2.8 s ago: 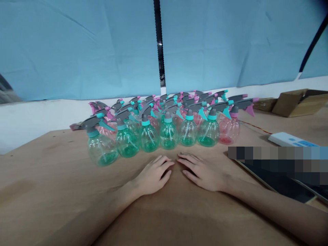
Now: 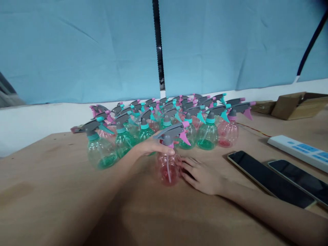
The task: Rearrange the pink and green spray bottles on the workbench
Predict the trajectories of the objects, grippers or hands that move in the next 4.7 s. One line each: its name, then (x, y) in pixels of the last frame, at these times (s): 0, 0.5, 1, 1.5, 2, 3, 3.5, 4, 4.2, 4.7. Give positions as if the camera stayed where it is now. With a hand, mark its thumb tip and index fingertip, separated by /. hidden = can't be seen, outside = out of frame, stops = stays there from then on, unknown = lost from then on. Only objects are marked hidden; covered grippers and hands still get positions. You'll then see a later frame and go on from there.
left hand: (172, 154)/(180, 128) (173, 138)/(183, 126) (172, 138)/(178, 134) (170, 138)/(179, 130) (170, 138)/(177, 131) (168, 137)/(176, 130) (168, 138)/(176, 130) (170, 139)/(179, 131) (171, 139)/(182, 128) (176, 150)/(179, 141)

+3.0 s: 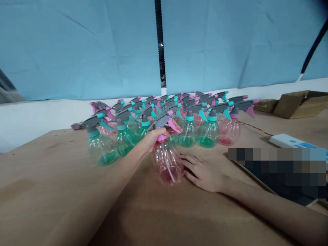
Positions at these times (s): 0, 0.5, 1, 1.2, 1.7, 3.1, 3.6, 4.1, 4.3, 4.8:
pink spray bottle: (167, 156) (167, 156) (168, 156) (168, 157) (168, 160) (148, 134) stops
left hand: (170, 134)/(178, 127) (169, 134)/(177, 127) (172, 135)/(181, 128) (172, 135)/(184, 125) (178, 146)/(180, 138) (152, 152)/(150, 136) (156, 160)/(162, 144) (172, 175)/(176, 159) (172, 174)/(176, 160) unknown

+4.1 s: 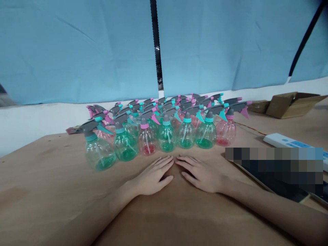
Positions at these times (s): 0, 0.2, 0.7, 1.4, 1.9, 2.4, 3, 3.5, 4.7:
green spray bottle: hidden hidden hidden hidden hidden hidden (164, 70) (170, 151) (170, 154)

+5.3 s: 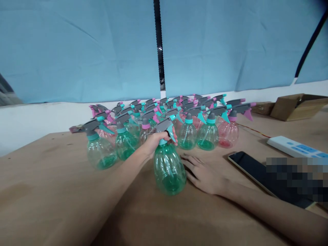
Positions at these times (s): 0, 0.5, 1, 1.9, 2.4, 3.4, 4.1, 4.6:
green spray bottle: (169, 162) (170, 162) (170, 163) (171, 162) (170, 164) (172, 155) (172, 140) (171, 136)
left hand: (171, 140)/(177, 136) (175, 141)/(185, 129) (174, 140)/(183, 136) (175, 141)/(185, 131) (174, 141)/(183, 132) (184, 140)/(182, 135) (175, 147)/(166, 129) (177, 149)/(178, 137)
right hand: (185, 172)/(178, 162) (185, 172)/(178, 162) (185, 172)/(178, 162) (185, 172)/(178, 162) (185, 172)/(178, 162) (187, 171)/(181, 154) (187, 170)/(177, 150) (185, 171)/(178, 155)

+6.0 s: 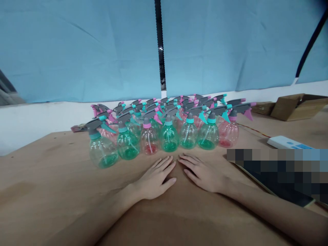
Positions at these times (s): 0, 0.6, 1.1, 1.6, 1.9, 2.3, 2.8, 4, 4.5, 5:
pink spray bottle: hidden hidden hidden hidden (183, 111) (185, 100) (178, 89) hidden (170, 163) (172, 163)
left hand: (176, 181)/(176, 163) (176, 180)/(178, 162) (173, 177)/(177, 165) (189, 98)/(193, 97) (187, 108)/(188, 104) (186, 88)/(185, 85) (172, 50)/(170, 49) unknown

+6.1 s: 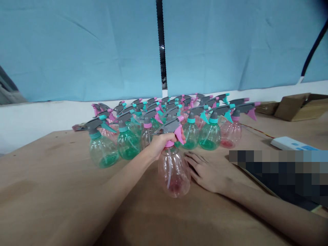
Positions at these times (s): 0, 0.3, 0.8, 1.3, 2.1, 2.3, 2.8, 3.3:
pink spray bottle: (173, 164) (173, 163) (173, 163) (174, 164) (187, 162) (196, 149) (194, 136) (190, 131)
left hand: (177, 140)/(185, 133) (177, 139)/(187, 127) (177, 140)/(187, 128) (177, 141)/(186, 133) (199, 144)/(199, 124) (186, 157)/(184, 137) (177, 176)/(185, 167) (177, 176)/(184, 168)
right hand: (188, 168)/(182, 158) (188, 168)/(182, 158) (188, 168)/(182, 158) (188, 168)/(182, 158) (181, 176)/(190, 141) (189, 158)/(197, 133) (188, 142)/(197, 129) (184, 137)/(195, 122)

